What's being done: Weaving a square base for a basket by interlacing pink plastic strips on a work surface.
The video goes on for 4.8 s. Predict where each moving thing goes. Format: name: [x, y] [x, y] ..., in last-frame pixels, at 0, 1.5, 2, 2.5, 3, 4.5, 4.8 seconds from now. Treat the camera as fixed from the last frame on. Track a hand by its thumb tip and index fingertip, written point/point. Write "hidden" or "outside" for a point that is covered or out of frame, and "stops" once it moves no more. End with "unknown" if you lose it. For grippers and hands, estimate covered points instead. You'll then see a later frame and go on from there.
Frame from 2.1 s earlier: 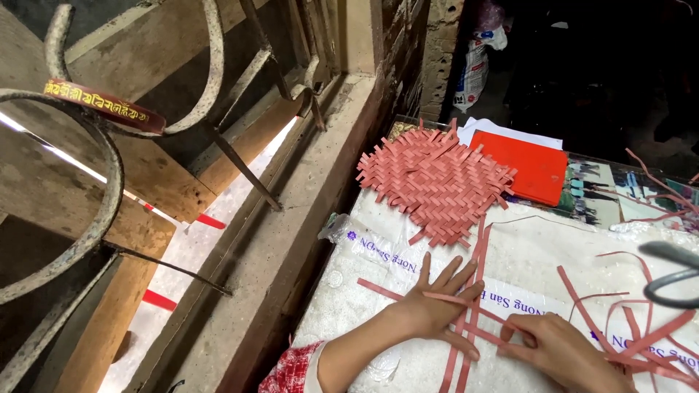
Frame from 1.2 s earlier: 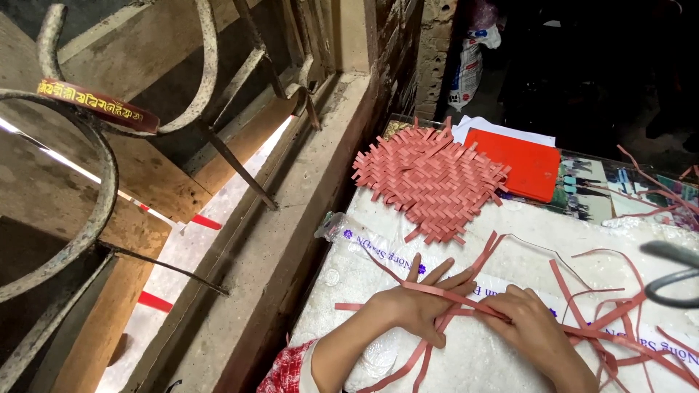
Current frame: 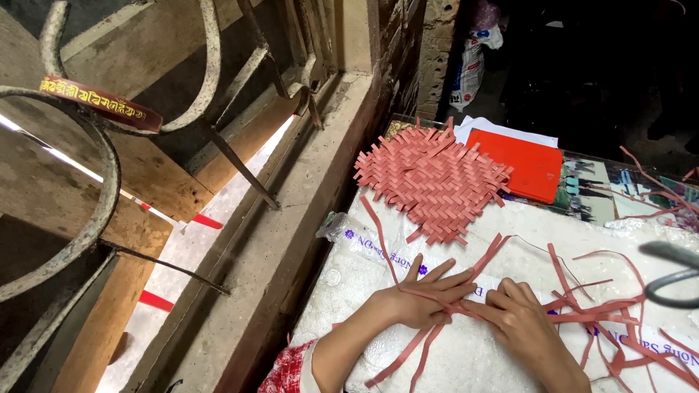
long tapered pink strip: [427, 327] [423, 325] [426, 323] [437, 267] [454, 268] [449, 240] [467, 290]
long kinked pink strip: [475, 316] [459, 331] stops
left hand: [446, 316]/[475, 286] [454, 307]/[472, 288] [447, 307]/[459, 280] [420, 278]/[443, 269] [444, 267]/[465, 267] [418, 252]/[454, 239] [454, 289]/[473, 292]
right hand: [487, 312]/[463, 303] [482, 332]/[456, 311] [484, 333]/[452, 307] [488, 333]/[456, 310] [490, 334]/[455, 310] [485, 336]/[457, 309] [478, 334]/[455, 313]

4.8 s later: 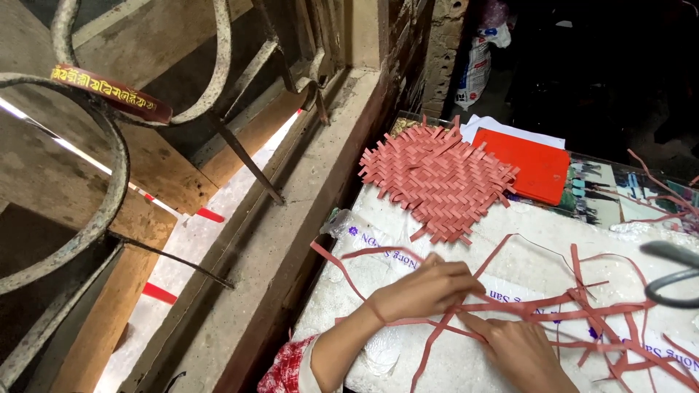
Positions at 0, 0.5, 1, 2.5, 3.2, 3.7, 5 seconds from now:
pink strip with thin tail: [451, 313] [449, 315] [448, 313] [456, 306] [458, 304] [455, 307] [439, 348]
long tapered pink strip: [472, 290] [464, 300] [466, 296] [611, 307] [505, 295] [514, 299] [482, 307]
long kinked pink strip: [464, 333] [470, 315] hidden [640, 290] [536, 282] [534, 275] [513, 339]
left hand: [459, 289]/[478, 293] [452, 309]/[467, 303] [452, 298]/[475, 275] [440, 309]/[461, 286] [447, 305]/[467, 291] [465, 314]/[466, 300] [453, 308]/[481, 298]
right hand: [481, 334]/[458, 313] [475, 317]/[477, 312] [475, 309]/[486, 312] [641, 301]/[638, 309] [508, 282]/[507, 290] [521, 279]/[504, 273] [494, 311]/[487, 314]

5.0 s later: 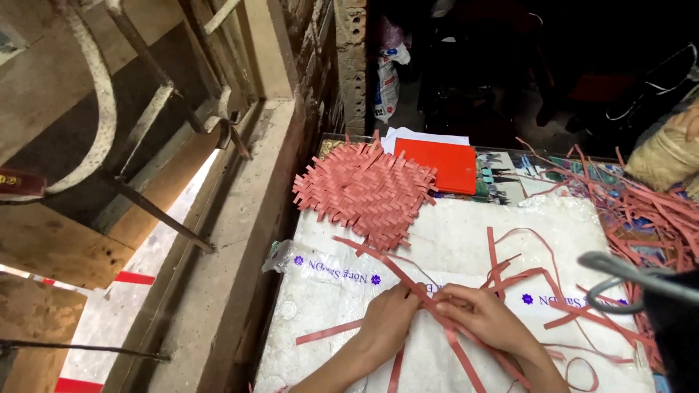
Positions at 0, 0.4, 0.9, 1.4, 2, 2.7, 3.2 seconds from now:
pink strip with thin tail: [400, 355] [402, 355] [408, 331] [413, 307] [411, 305] [414, 298] [414, 306]
long kinked pink strip: [459, 326] [451, 307] [454, 304] [451, 305] [471, 301] [589, 315] [652, 342]
left hand: [404, 311]/[426, 295] [400, 310]/[415, 306] [400, 300]/[412, 295] [398, 300]/[416, 292] [407, 302]/[416, 302] [416, 307]/[424, 304] [421, 309]/[422, 303]
right hand: [438, 305]/[433, 309] [440, 299]/[440, 308] [444, 322]/[449, 331] [440, 326]/[451, 325] [455, 314]/[474, 319] [595, 318]/[606, 326] [666, 346]/[674, 342]

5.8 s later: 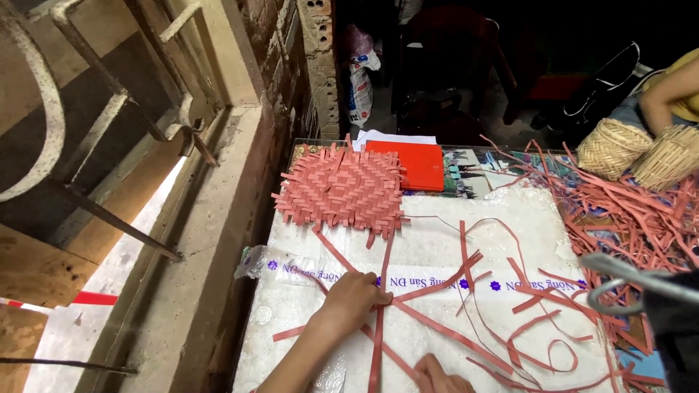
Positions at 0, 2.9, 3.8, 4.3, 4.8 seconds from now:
straight pink plastic strip: [377, 340] [385, 319] stops
left hand: [370, 304]/[386, 304] [389, 296]/[368, 298] [388, 294]/[364, 288] [389, 296]/[364, 290] [386, 299]/[370, 298]

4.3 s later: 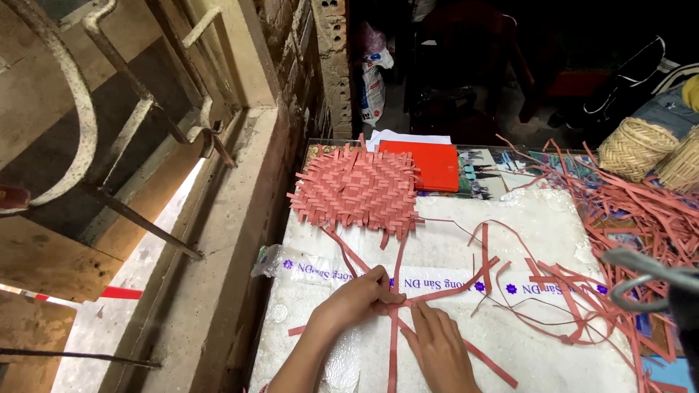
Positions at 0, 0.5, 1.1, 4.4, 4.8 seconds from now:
long tapered pink strip: [407, 305] [404, 312] [416, 316] [398, 306] [398, 306]
straight pink plastic strip: [399, 322] [398, 323] [402, 326] [404, 338] [404, 338]
left hand: [402, 298]/[377, 292] [399, 301]/[383, 299] [383, 307]/[398, 295] [385, 323]/[395, 304] [385, 323]/[398, 302]
right hand: [402, 330]/[413, 304] [400, 327]/[410, 307] [409, 348]/[412, 311] unknown

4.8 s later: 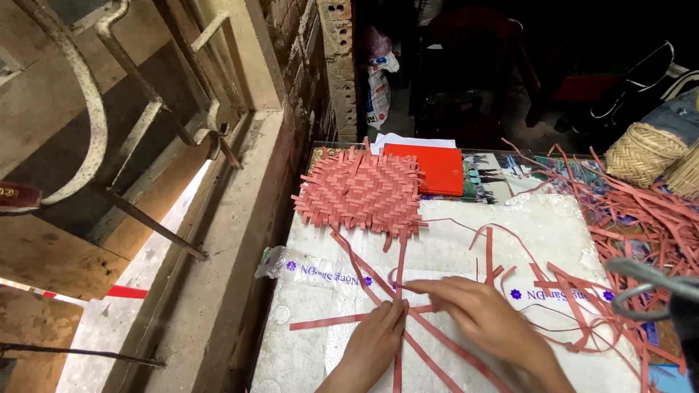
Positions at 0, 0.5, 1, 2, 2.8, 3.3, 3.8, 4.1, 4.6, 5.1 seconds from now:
curved pink plastic strip: [410, 288] [416, 285] [415, 303] [445, 284] [525, 282] [439, 253] [420, 262] [414, 270] [406, 274] [402, 275]
left hand: [391, 327]/[404, 306] [407, 326]/[407, 303] [406, 323]/[412, 297] [407, 327]/[409, 299] [400, 330]/[406, 306] [418, 343]/[407, 309] stops
right hand: [453, 301]/[412, 285] [428, 295]/[414, 291] [416, 318]/[410, 315] [455, 296]/[435, 277] [559, 288]/[555, 269] [468, 279]/[441, 250] [419, 259]/[407, 267] [416, 265]/[404, 276] [414, 265]/[399, 280] [410, 268]/[396, 273]

